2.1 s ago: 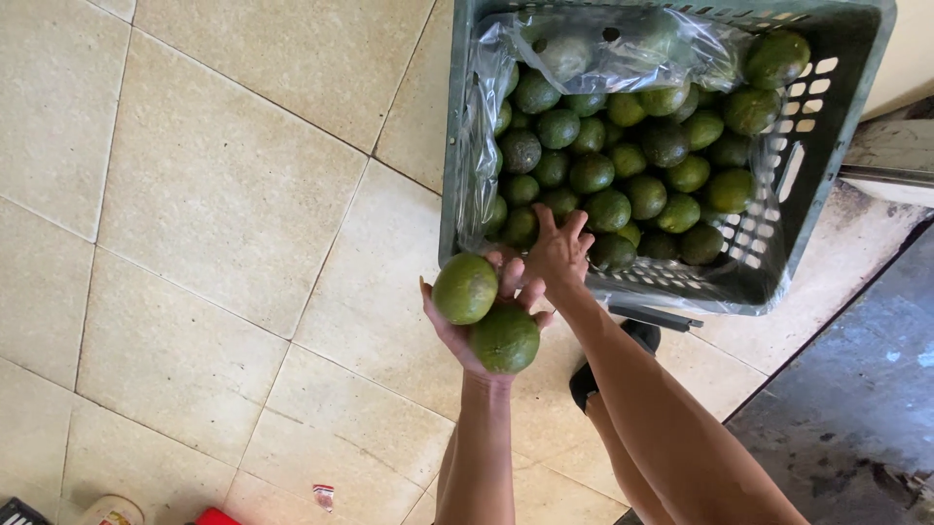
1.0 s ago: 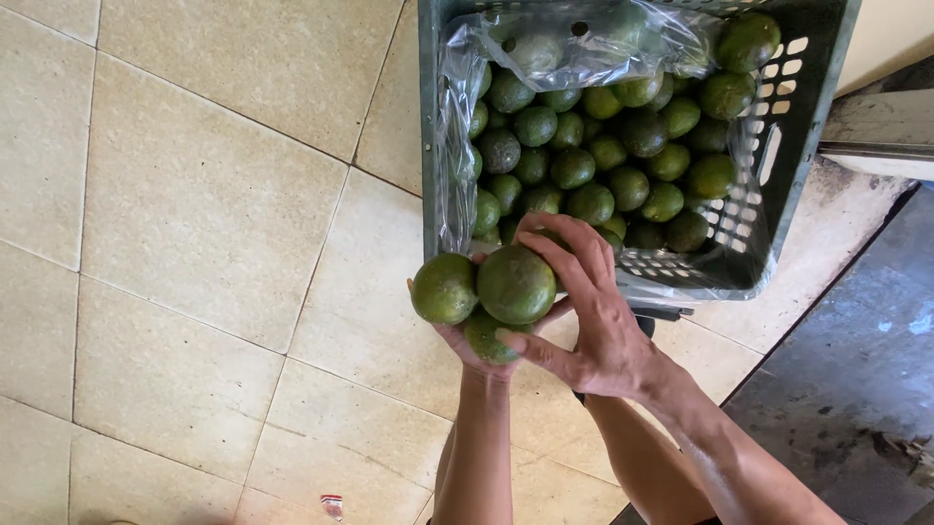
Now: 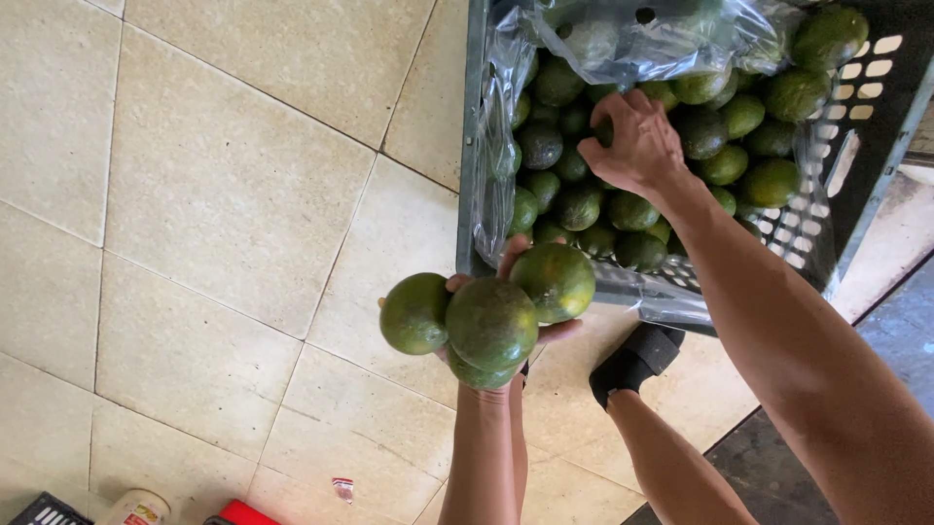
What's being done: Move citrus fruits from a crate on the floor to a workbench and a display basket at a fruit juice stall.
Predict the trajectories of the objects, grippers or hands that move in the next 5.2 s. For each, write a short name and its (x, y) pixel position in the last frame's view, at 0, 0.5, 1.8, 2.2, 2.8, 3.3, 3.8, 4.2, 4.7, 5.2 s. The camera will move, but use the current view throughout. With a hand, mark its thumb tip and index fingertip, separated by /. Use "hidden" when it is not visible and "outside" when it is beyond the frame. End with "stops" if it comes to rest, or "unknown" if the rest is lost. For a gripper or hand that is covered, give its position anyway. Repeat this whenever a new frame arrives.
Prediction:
green citrus fruit: (416, 314) (362, 329) (345, 368) hidden hidden hidden hidden hidden hidden hidden
green citrus fruit: (482, 369) (445, 377) (433, 430) hidden hidden hidden hidden hidden hidden hidden
large green citrus fruit: (492, 322) (433, 329) (436, 375) hidden hidden hidden hidden hidden hidden hidden
yellow-green citrus fruit: (553, 281) (495, 277) (503, 316) hidden hidden hidden hidden hidden hidden hidden
handful of green citrus fruits: hidden (613, 185) (544, 224) hidden hidden hidden hidden hidden hidden hidden
left hand: (412, 310)/(437, 285) (389, 318)/(394, 302) (362, 382)/(384, 346) unknown
right hand: (589, 151)/(602, 132) (604, 188)/(608, 132) (519, 285)/(543, 209) unknown

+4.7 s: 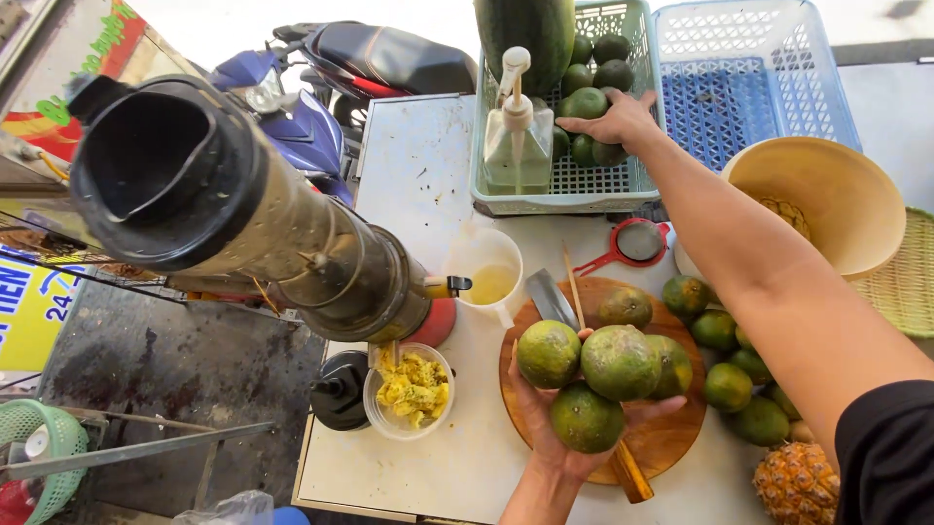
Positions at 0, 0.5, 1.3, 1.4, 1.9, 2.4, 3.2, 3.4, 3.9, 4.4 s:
green citrus fruit: (549, 353) (580, 290) (557, 240) (558, 232) (555, 206) (553, 261) (540, 276) (538, 266) (549, 171) (560, 129)
green citrus fruit: (587, 417) (604, 369) (593, 292) (594, 287) (581, 246) (575, 305) (566, 333) (565, 330) (571, 260) (583, 197)
large green citrus fruit: (620, 362) (640, 320) (624, 247) (623, 242) (622, 195) (578, 139) (566, 105) stops
yellow-green citrus fruit: (667, 367) (684, 330) (670, 271) (668, 264) (592, 336) (592, 336) (587, 354) (579, 367) (587, 81) (583, 36)
handful of green citrus fruits: (588, 125) (588, 130) (588, 158) stops
left hand: (511, 355)/(587, 330) (531, 319)/(604, 299) (521, 270)/(593, 237) (521, 271)/(589, 241) (519, 236)/(581, 213) (521, 283)/(583, 271) (489, 305)/(564, 303) (485, 298)/(565, 295) (525, 233)/(585, 222) (561, 193)/(614, 199)
right hand: (563, 129)/(610, 95) (562, 146)/(594, 100) (628, 284)/(584, 254) (630, 272)/(592, 250) (625, 184)/(625, 196) (569, 165)/(581, 121) (606, 397)/(587, 349) (607, 400)/(598, 373) (588, 119)/(589, 71) (589, 63)/(595, 41)

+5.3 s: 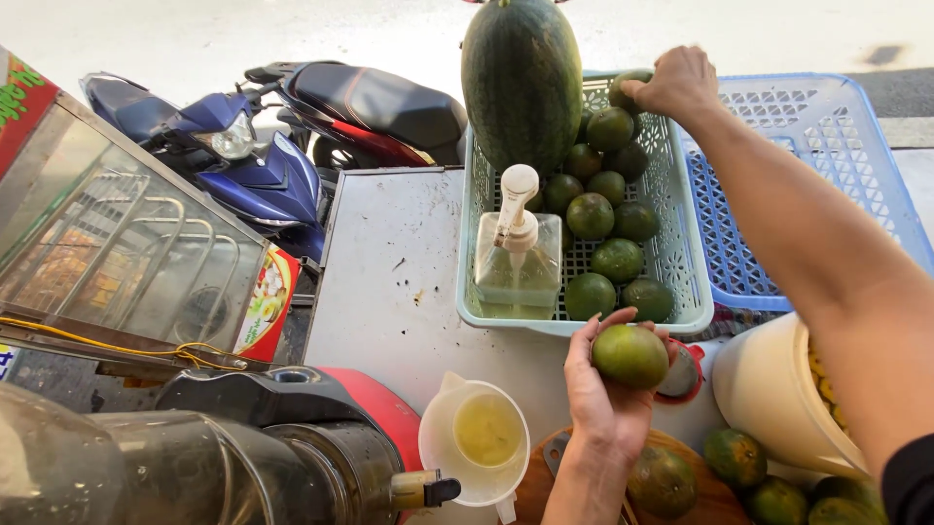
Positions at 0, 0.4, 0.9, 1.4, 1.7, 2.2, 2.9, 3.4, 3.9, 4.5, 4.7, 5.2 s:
green citrus fruit: (630, 90) (656, 87) (656, 87) (656, 87) (656, 87) (656, 87) hidden hidden hidden hidden hidden hidden
green citrus fruit: (630, 356) (642, 288) (613, 68) (604, 81) (617, 84) (617, 84) hidden hidden hidden hidden hidden hidden
left hand: (590, 319)/(627, 310) (589, 285)/(628, 256) (615, 307)/(633, 277) (613, 309)/(646, 286) (614, 320)/(645, 298) outside outside unknown
right hand: (616, 95)/(654, 78) (650, 299)/(595, 246) (600, 108)/(601, 39) (583, 112)/(592, 60) (597, 111)/(614, 40) (806, 376)/(743, 271) outside unknown

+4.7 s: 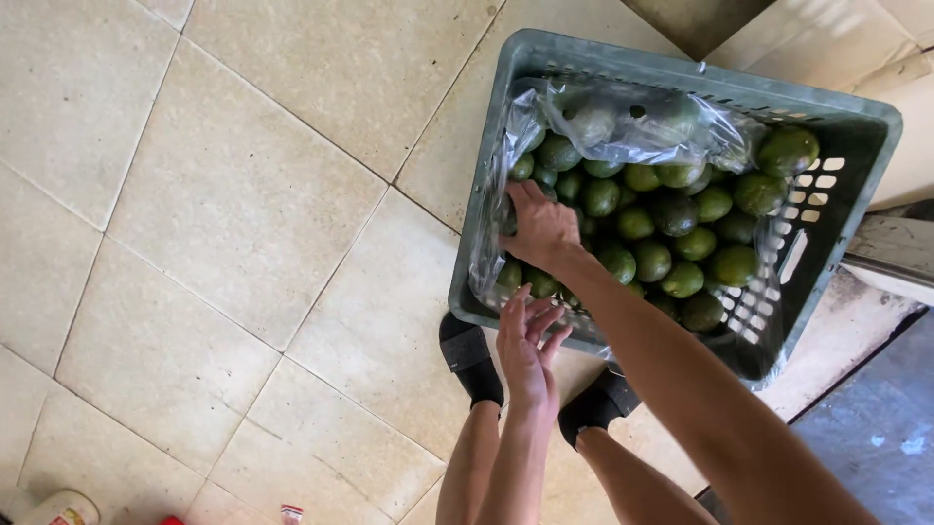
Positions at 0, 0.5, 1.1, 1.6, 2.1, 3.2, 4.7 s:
handful of green citrus fruits: (514, 219) (541, 326) (565, 330) (570, 335) (545, 314) (510, 314) (513, 329)
left hand: (513, 304)/(530, 287) (514, 292)/(543, 291) (559, 284)/(569, 278) (566, 284)/(577, 284) (517, 284)/(553, 262) (435, 292)/(500, 270) (436, 302)/(502, 277)
right hand: (503, 245)/(513, 189) (616, 165)/(620, 148) (625, 162)/(654, 98) (595, 180)/(614, 136) (528, 236)/(526, 205) (569, 254)/(590, 205) (601, 206)/(598, 184)

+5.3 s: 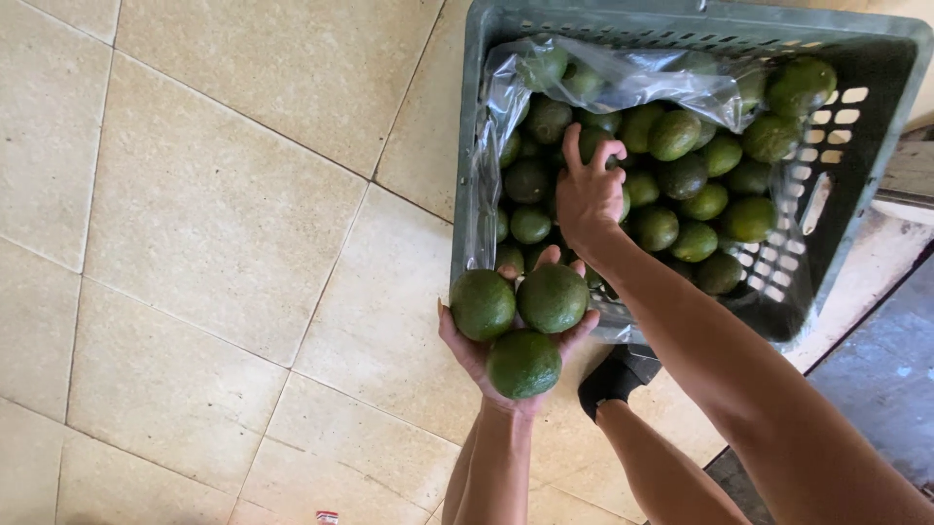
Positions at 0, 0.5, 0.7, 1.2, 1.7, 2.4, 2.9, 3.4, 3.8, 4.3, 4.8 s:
handful of green citrus fruits: (520, 321) (529, 395) outside hidden hidden hidden hidden hidden hidden hidden hidden
handful of green citrus fruits: (601, 172) (705, 292) outside hidden hidden hidden hidden hidden hidden hidden hidden
left hand: (435, 307)/(503, 272) (431, 366)/(527, 337) outside unknown
right hand: (575, 210)/(583, 183) (696, 286)/(701, 262) outside unknown

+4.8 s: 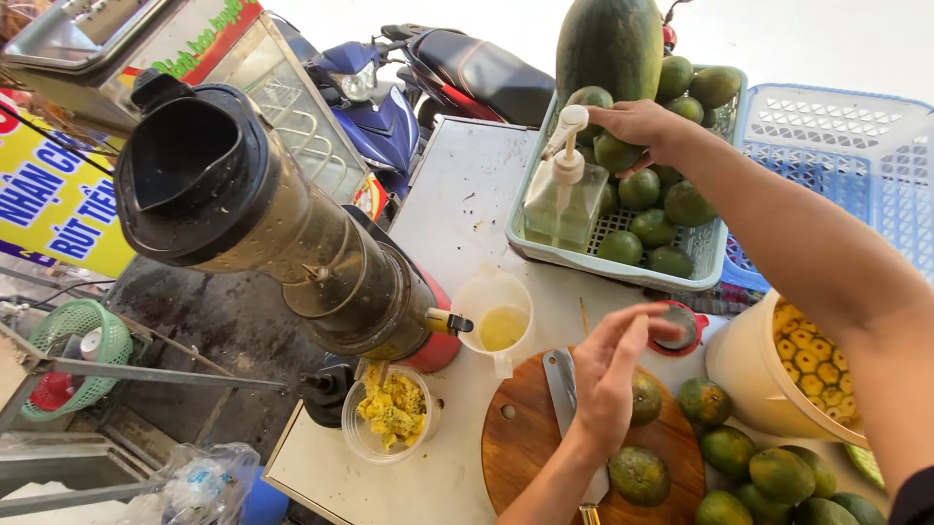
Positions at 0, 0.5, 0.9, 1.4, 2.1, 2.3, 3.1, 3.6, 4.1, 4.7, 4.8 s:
handful of green citrus fruits: (606, 131) (594, 137) (591, 155) hidden hidden hidden hidden hidden hidden hidden hidden
left hand: (637, 324)/(659, 308) (530, 434)/(552, 412) outside/(394, 504) outside outside outside outside outside outside outside outside
right hand: (579, 106)/(594, 127) (562, 135)/(585, 125) outside outside outside outside outside outside outside outside outside

